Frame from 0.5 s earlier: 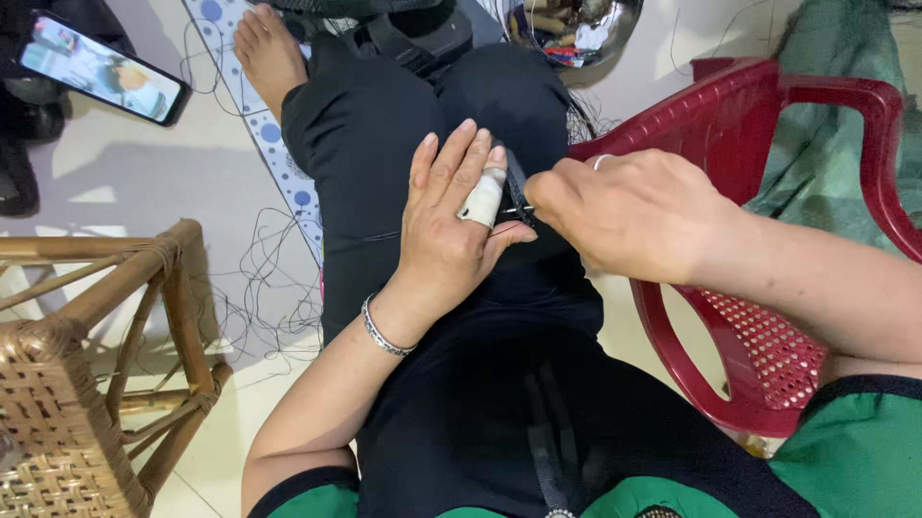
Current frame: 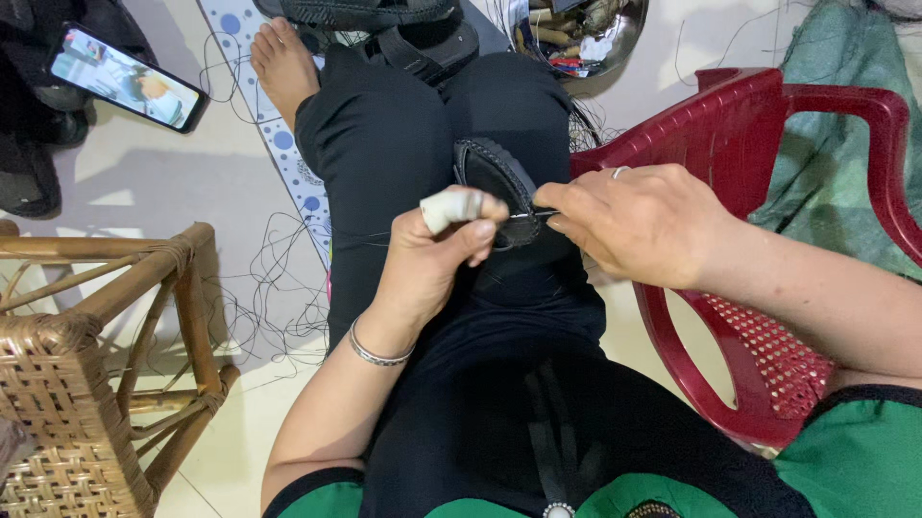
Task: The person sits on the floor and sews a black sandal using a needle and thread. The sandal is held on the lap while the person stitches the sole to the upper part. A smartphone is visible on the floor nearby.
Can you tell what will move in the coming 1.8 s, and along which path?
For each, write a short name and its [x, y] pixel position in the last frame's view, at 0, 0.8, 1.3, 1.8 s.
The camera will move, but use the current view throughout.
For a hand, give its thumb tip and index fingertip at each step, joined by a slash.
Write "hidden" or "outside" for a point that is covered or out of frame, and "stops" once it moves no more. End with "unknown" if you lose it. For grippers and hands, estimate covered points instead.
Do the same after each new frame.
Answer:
stitching awl with wooden handle: [547, 213] [546, 214] [666, 205] [615, 251]
black sewing thread: [375, 237] [376, 229] [369, 232] [514, 252]
left hand: [495, 227]/[495, 211] [499, 226]/[499, 212] [479, 201]/[475, 153] [473, 225]/[460, 189]
right hand: [564, 218]/[549, 196] [566, 215]/[552, 203] [631, 233]/[603, 184] [570, 251]/[565, 248]

